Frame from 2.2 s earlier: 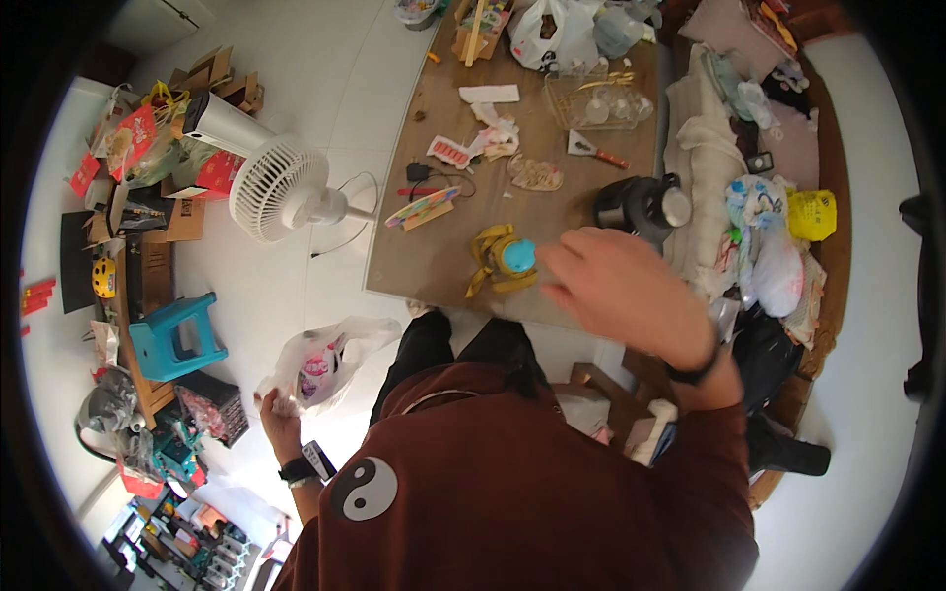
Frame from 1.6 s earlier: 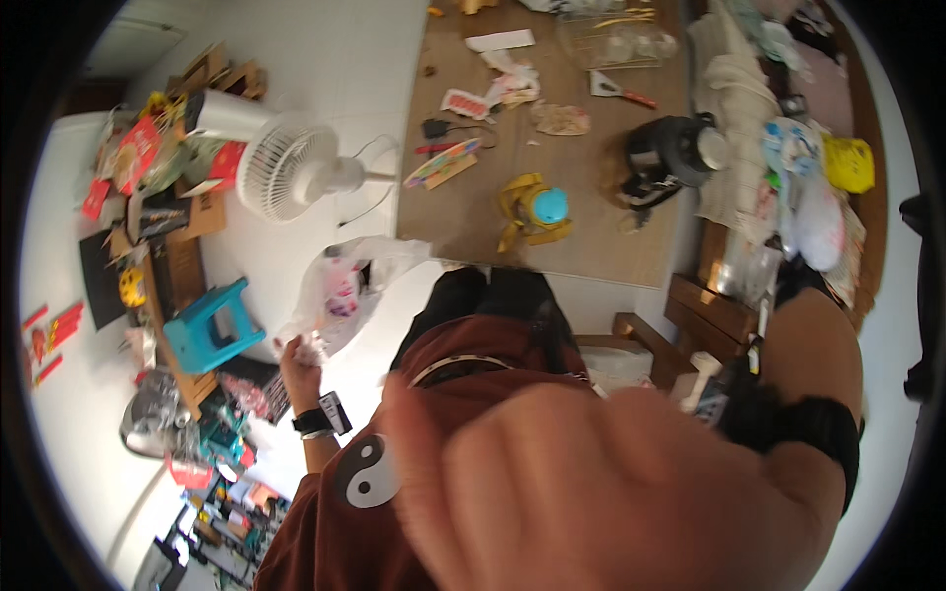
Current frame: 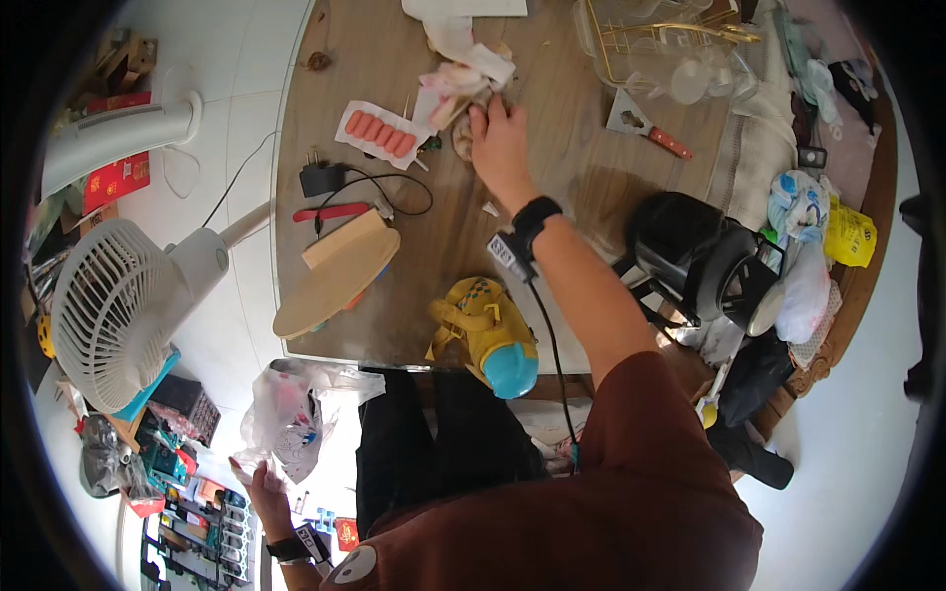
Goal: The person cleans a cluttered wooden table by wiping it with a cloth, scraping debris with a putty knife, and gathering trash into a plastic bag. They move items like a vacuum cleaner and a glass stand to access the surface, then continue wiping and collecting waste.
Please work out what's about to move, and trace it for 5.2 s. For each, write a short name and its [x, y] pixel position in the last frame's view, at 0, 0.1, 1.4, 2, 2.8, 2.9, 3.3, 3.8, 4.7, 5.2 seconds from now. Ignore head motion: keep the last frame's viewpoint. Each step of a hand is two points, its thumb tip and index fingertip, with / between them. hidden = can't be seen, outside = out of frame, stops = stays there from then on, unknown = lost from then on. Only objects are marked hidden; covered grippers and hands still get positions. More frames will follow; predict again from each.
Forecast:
colorful wooden toy clock: [338, 276] [338, 276] [338, 276] [586, 280] [616, 272] stops
black charger with cable: [322, 179] [322, 179] [322, 179] [322, 179] [322, 179] [322, 179] [317, 173] [432, 218] [555, 253] [555, 253]
flat red strip: [331, 211] [331, 211] [331, 211] [331, 211] [331, 211] [331, 211] [310, 212] [394, 232] [379, 305] [334, 392]
left hand: [264, 471]/[236, 455] [265, 472]/[237, 456] [263, 457]/[236, 441] [259, 443]/[234, 425] [262, 447]/[230, 427] [265, 449]/[235, 431] [273, 448]/[246, 435] [279, 448]/[251, 434] [273, 455]/[230, 433] [277, 451]/[235, 429]
right hand: [488, 138]/[510, 117] [473, 114]/[495, 92] [437, 313]/[416, 259] [619, 331]/[630, 323] [388, 219]/[391, 193] [383, 213]/[383, 191] [327, 199]/[322, 177] [420, 232]/[417, 213] [375, 327]/[383, 321] [359, 392]/[330, 382]

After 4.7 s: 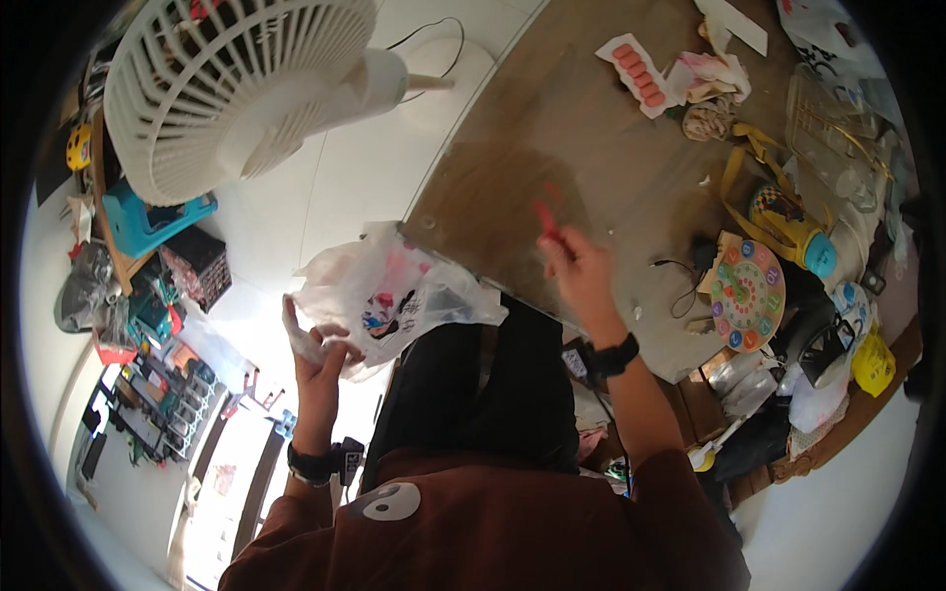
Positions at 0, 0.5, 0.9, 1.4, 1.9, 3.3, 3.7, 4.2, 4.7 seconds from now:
white printed plastic bag: [384, 295] [380, 301] [385, 300] [399, 302] [402, 298] [397, 297] [394, 293] [403, 294] [404, 302]
flat red strip: [548, 225] [458, 296] [403, 312] [519, 299] [502, 296] hidden hidden hidden hidden
small bent white straw: hidden hidden hidden hidden hidden [642, 130] [625, 205] hidden hidden
left hand: [341, 346]/[288, 301] [347, 342]/[296, 299] [367, 344]/[315, 296] [363, 340]/[309, 290] [366, 332]/[312, 284] [339, 344]/[296, 301] [336, 338]/[296, 288] [345, 333]/[304, 278] [354, 349]/[309, 311]
right hand: [538, 244]/[542, 242] [488, 305]/[470, 282] [421, 332]/[402, 318] [532, 266]/[513, 281] [524, 266]/[504, 277] [638, 134]/[646, 140] [613, 229]/[623, 235] [671, 186]/[677, 176] [648, 71]/[653, 69]

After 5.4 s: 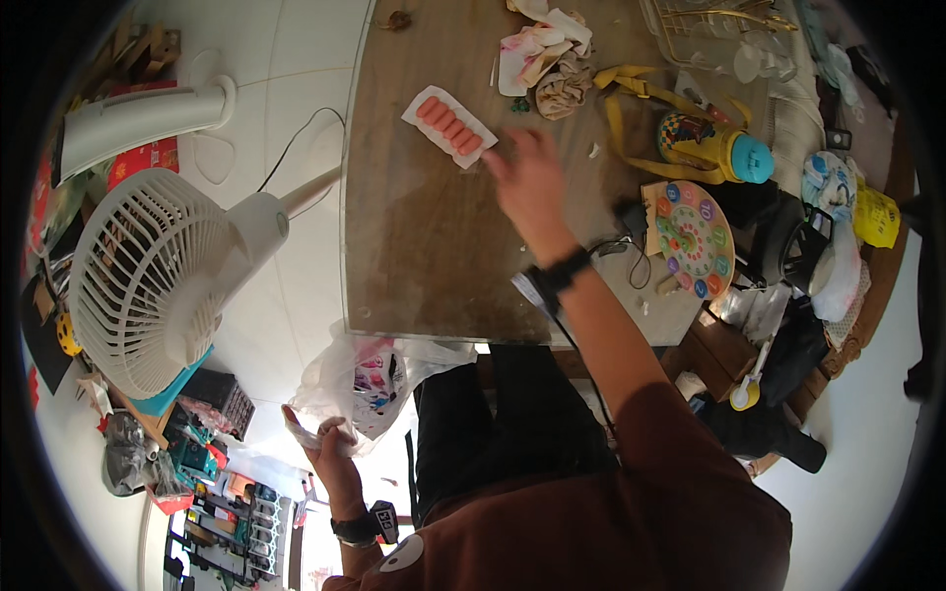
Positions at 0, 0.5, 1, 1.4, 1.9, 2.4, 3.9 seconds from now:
white printed plastic bag: [367, 381] [369, 378] [360, 375] [345, 382] [271, 410] [225, 368] [290, 365]
beige cleaning cloth: [563, 90] [563, 90] [563, 90] [563, 90] [578, 92] [626, 339] [520, 193]
white packet with pink sausage shapes: [448, 126] [561, 258] [632, 265] stops
left hand: [335, 433]/[289, 407] [336, 431]/[290, 404] [320, 430]/[272, 407] [307, 449]/[259, 425] [235, 475]/[204, 454] [193, 414]/[163, 377] [243, 425]/[209, 392]
right hand: [488, 153]/[510, 134] [553, 262]/[568, 253] [590, 296]/[602, 286] [568, 131]/[573, 111] [589, 97]/[613, 111] [676, 395]/[667, 391] [537, 216]/[551, 213]

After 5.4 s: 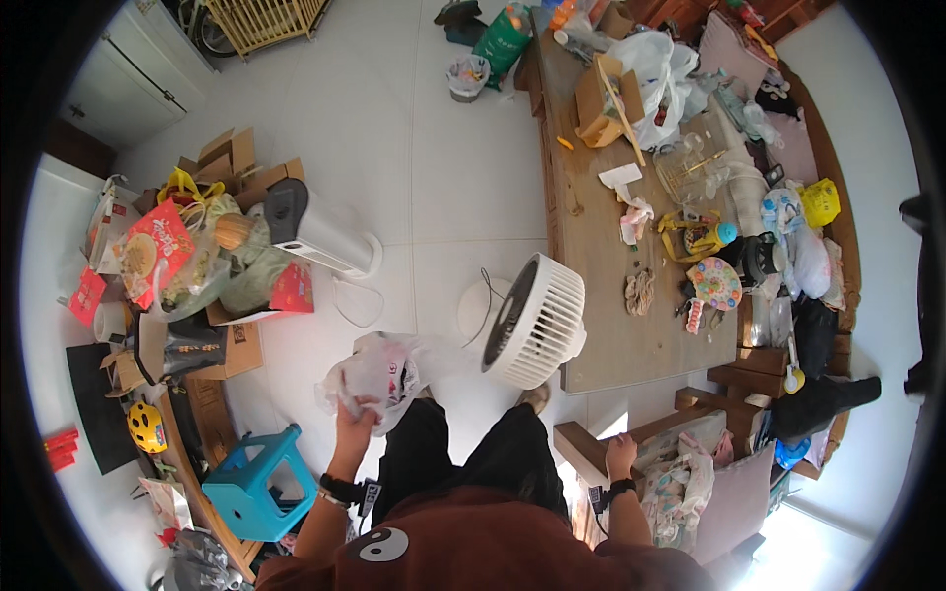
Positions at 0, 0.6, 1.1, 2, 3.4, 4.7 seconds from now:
white printed plastic bag: [378, 375] [387, 236] [424, 106] [512, 89] [522, 150] [530, 155]
crumpled pink and white tissues: [634, 216] [634, 216] [634, 216] [634, 216] [634, 216] [550, 185]
small brown scrap: [578, 210] [578, 210] [578, 210] [578, 210] [558, 179] hidden
left hand: [370, 414]/[339, 373] [349, 259]/[327, 200] [382, 109]/[375, 60] [499, 40]/[530, 30] [500, 143]/[520, 142] [508, 145]/[528, 145]
right hand: [614, 441]/[617, 435] [677, 383]/[680, 375] [710, 307]/[715, 298] [518, 150]/[539, 177] [540, 179]/[545, 186] [543, 185]/[538, 193]

